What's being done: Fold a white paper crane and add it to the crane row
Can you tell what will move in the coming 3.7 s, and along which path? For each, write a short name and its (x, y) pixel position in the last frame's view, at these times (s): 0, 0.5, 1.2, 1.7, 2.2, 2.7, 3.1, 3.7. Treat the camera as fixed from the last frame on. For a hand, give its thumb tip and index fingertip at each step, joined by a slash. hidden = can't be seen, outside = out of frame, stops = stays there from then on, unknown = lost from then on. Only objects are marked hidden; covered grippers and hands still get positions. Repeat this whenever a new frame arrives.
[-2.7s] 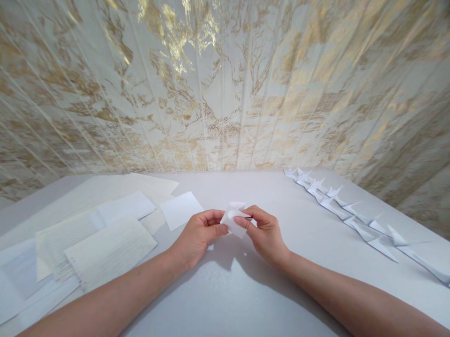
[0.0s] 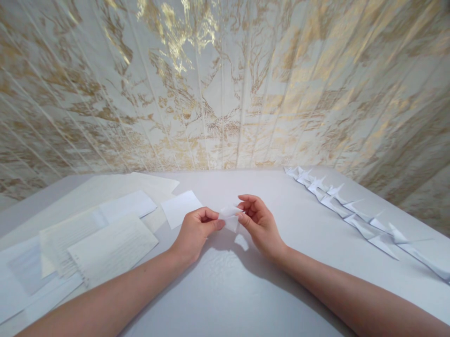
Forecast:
white folded origami paper: (231, 217) (229, 210) (231, 215) (227, 215) (228, 215) (225, 220) (226, 237) (228, 243)
left hand: (226, 222)/(219, 223) (229, 221)/(219, 223) (229, 224)/(223, 220) (229, 225)/(224, 215) (224, 222)/(225, 202) (218, 217)/(222, 218) (223, 225)/(227, 227) (225, 229)/(225, 233)
right hand: (237, 215)/(239, 202) (230, 220)/(235, 222) (232, 225)/(233, 228) (232, 221)/(235, 221) (232, 214)/(235, 219) (232, 215)/(235, 214) (232, 224)/(231, 229) (229, 232)/(228, 229)

